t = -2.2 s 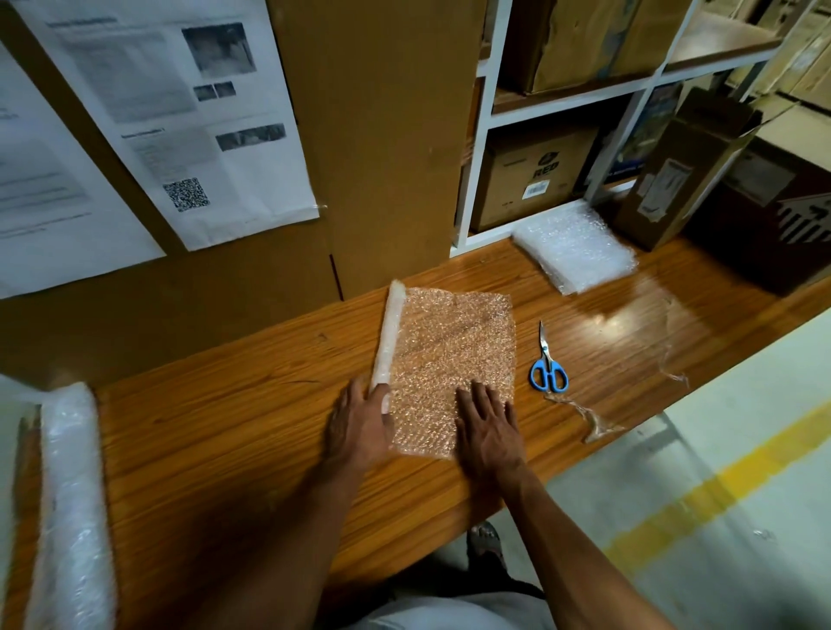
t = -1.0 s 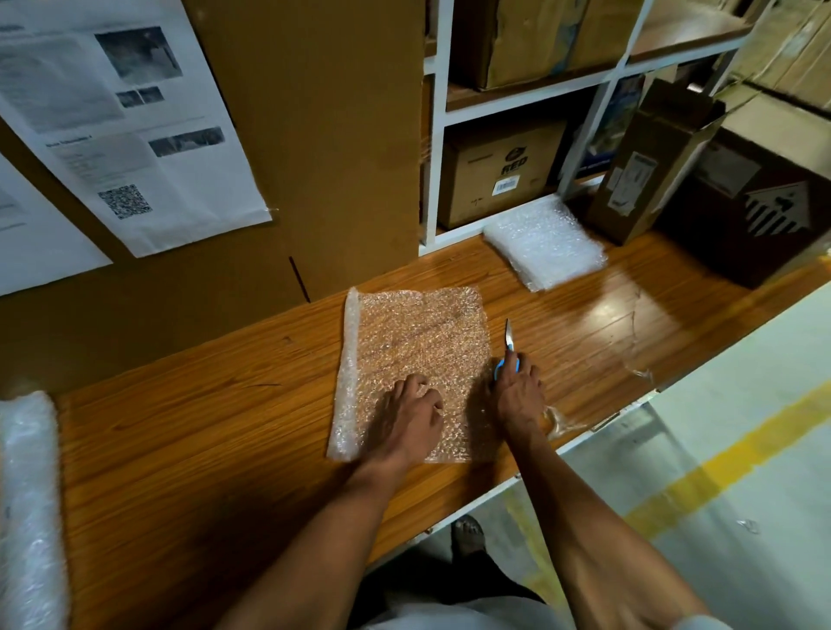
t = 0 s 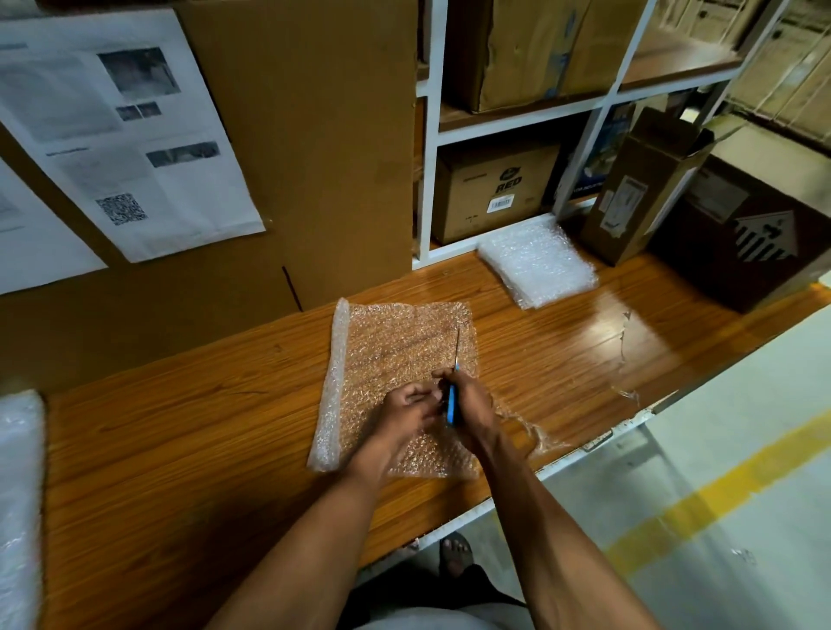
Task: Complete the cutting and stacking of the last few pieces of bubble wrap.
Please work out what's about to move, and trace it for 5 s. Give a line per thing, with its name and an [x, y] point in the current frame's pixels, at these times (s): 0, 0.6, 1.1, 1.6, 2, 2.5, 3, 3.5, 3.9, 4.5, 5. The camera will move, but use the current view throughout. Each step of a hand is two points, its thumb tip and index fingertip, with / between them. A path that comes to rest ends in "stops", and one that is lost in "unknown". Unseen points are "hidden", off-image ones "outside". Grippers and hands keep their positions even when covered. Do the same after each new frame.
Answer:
blue-handled scissors: [453, 387] [390, 431] [365, 444] [355, 456] [370, 482] [376, 513] [361, 518] [363, 519] [363, 516] [372, 504] [380, 482]
left hand: [436, 399]/[439, 393] [402, 448]/[407, 446] [375, 453]/[391, 456] [374, 477]/[373, 467] [383, 497]/[385, 493] [381, 521]/[387, 528] [374, 516]/[371, 531] [379, 522]/[372, 525] [375, 533]/[368, 531] [385, 509]/[381, 514] [391, 492]/[389, 498]
right hand: [450, 374]/[431, 382] [395, 401]/[371, 404] [373, 413]/[352, 408] [394, 444]/[396, 438] [414, 474]/[409, 456] [412, 463]/[414, 452] [407, 481]/[406, 456] [394, 495]/[393, 453] [394, 493]/[390, 455] [395, 467]/[396, 455] [391, 461]/[402, 415]

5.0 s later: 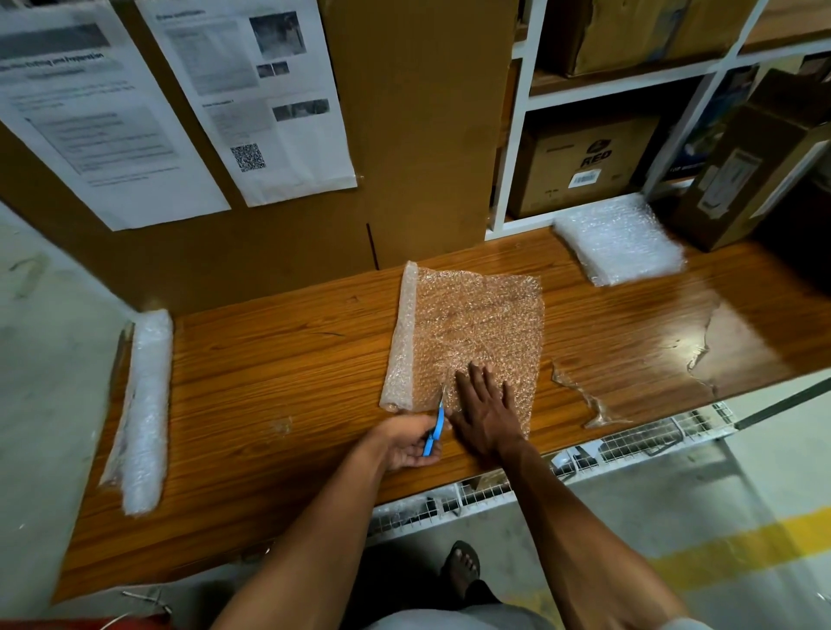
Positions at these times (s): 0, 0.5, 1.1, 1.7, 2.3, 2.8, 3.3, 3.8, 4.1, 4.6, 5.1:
blue-handled scissors: [439, 416] [436, 423] [442, 412] [447, 408] [453, 394] [457, 384] [458, 386] [465, 366] [463, 365] [465, 366] [464, 354]
left hand: [447, 430]/[444, 436] [442, 441]/[439, 443] [460, 416]/[448, 429] [458, 423]/[452, 428] [473, 388]/[460, 409] [474, 388]/[462, 404] [471, 397]/[465, 405] [480, 368]/[472, 387] [473, 374]/[469, 386] [482, 366]/[473, 385] [481, 355]/[466, 373]
right hand: [448, 407]/[462, 369] [453, 410]/[468, 367] [453, 412]/[469, 368] [456, 415]/[471, 366] [458, 421]/[474, 364] [465, 397]/[477, 354] [463, 400]/[481, 354] [466, 393]/[482, 354] [482, 371]/[493, 342] stops

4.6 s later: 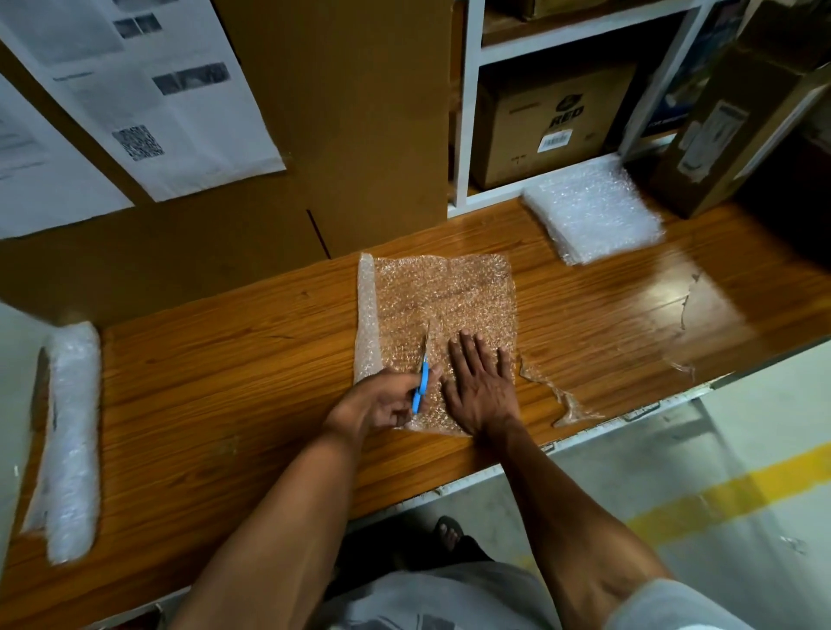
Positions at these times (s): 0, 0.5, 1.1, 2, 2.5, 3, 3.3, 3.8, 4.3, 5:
blue-handled scissors: [423, 372] [423, 356] [425, 351] [425, 340] [423, 338] [430, 336] [431, 333] [442, 310] [436, 315] [442, 287]
left hand: [441, 371]/[433, 391] [440, 357]/[427, 375] [440, 351]/[429, 373] [439, 335]/[431, 361] [431, 346]/[426, 354] [438, 348]/[437, 357] [444, 338]/[438, 355] [455, 319]/[447, 334] [445, 325]/[440, 338] [460, 279]/[444, 313]
right hand: [446, 375]/[457, 339] [445, 375]/[457, 340] [445, 375]/[457, 339] [435, 351]/[448, 315] [437, 353]/[451, 316] [443, 341]/[455, 315] [449, 328]/[463, 296] stops

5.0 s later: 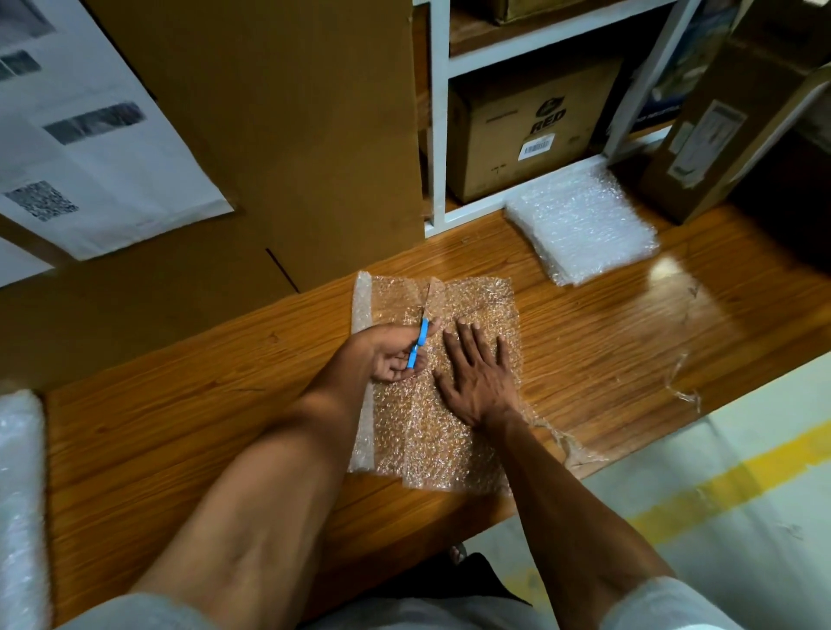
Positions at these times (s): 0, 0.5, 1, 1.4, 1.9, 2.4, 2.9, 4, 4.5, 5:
blue-handled scissors: [423, 329] [413, 331] [415, 328] [417, 313] [409, 308] [417, 315] [408, 303] [406, 333] [388, 341] [379, 359]
left hand: [443, 320]/[428, 355] [429, 337]/[421, 347] [434, 317]/[421, 350] [435, 311]/[421, 330] [424, 305]/[420, 321] [434, 301]/[423, 331] [419, 318]/[416, 327] [390, 358]/[386, 340] [382, 359]/[368, 348] [418, 371]/[426, 348]
right hand: [436, 368]/[450, 330] [437, 363]/[452, 330] [427, 346]/[443, 309] [429, 346]/[444, 309] [430, 345]/[448, 309] [432, 349]/[449, 312] [431, 348]/[449, 311] [411, 323]/[409, 327] [420, 336]/[419, 329] [496, 377]/[534, 346]

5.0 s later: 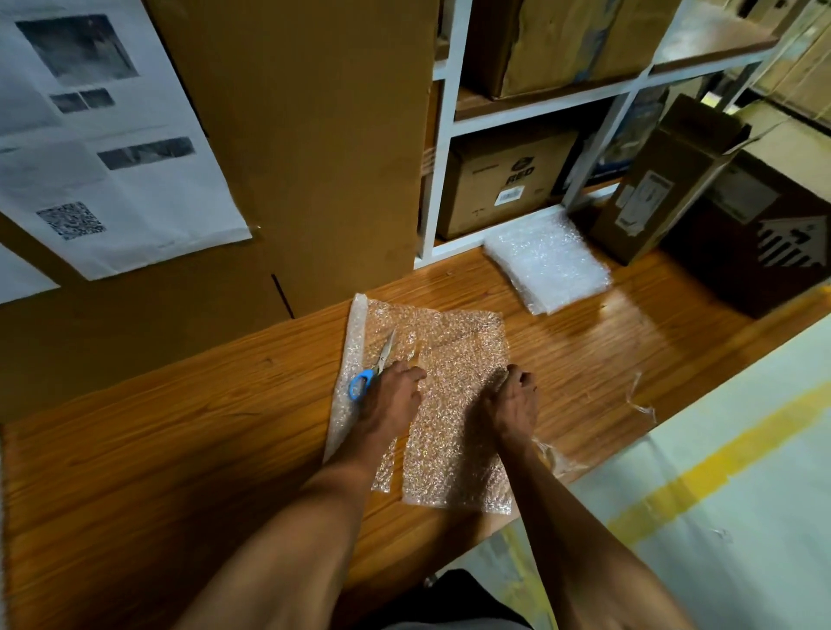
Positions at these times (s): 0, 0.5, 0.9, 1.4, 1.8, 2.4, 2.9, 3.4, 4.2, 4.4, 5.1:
rectangular bubble wrap sheet: [458, 409] [456, 405] [460, 389] [476, 328] [505, 288] [525, 280] [535, 304] [562, 334] [571, 275] [583, 266] [586, 249]
left hand: [417, 391]/[424, 369] [430, 391]/[436, 386] [432, 371]/[432, 365] [439, 313]/[441, 285] [468, 246]/[470, 254] [488, 284]/[479, 276] [473, 356]/[478, 349] [469, 357]/[471, 357] [537, 249]/[524, 240] [540, 230]/[539, 238] [546, 231]/[517, 230]
right hand: [485, 396]/[517, 368] [482, 413]/[488, 390] [498, 370]/[495, 364] [526, 286]/[519, 285] [554, 233]/[543, 234] [546, 233]/[549, 238] [572, 257]/[569, 262] [623, 303]/[617, 310] [591, 227]/[577, 240] [602, 214]/[587, 228] [604, 239]/[594, 242]

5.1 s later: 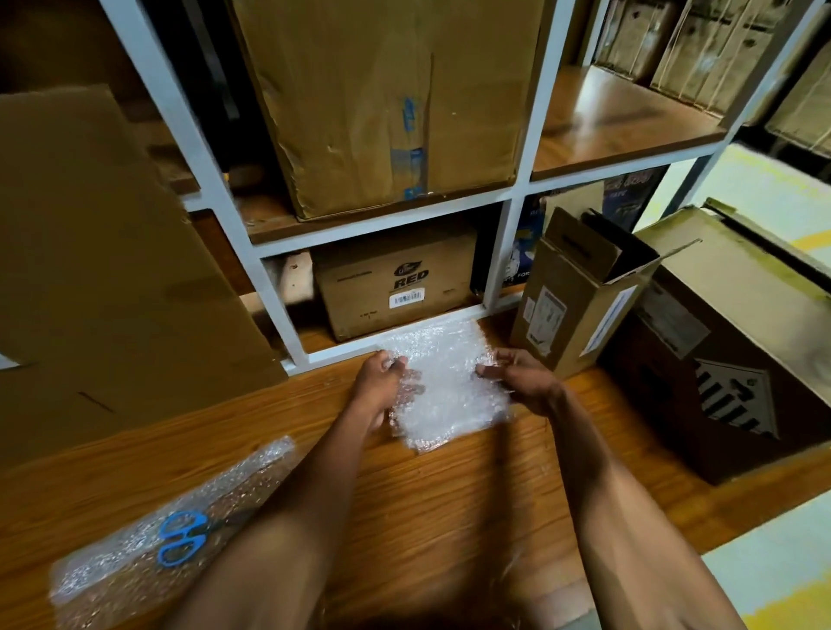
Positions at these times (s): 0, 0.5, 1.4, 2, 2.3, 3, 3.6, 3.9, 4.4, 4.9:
left hand: [407, 354]/[388, 345] [411, 362]/[393, 351] [407, 364]/[381, 352] [409, 364]/[379, 343] [394, 369]/[365, 358] [456, 429]/[430, 374] [434, 373]/[420, 348] [421, 368]/[406, 352] [361, 399]/[360, 394] [237, 496]/[250, 490]
right hand: [474, 370]/[473, 368] [478, 355]/[491, 342] [467, 337]/[472, 333] [456, 333]/[469, 323] [482, 324]/[483, 337] [466, 425]/[461, 352] [448, 356]/[460, 322] [458, 336]/[464, 319] [419, 378]/[411, 363] [283, 486]/[297, 476]

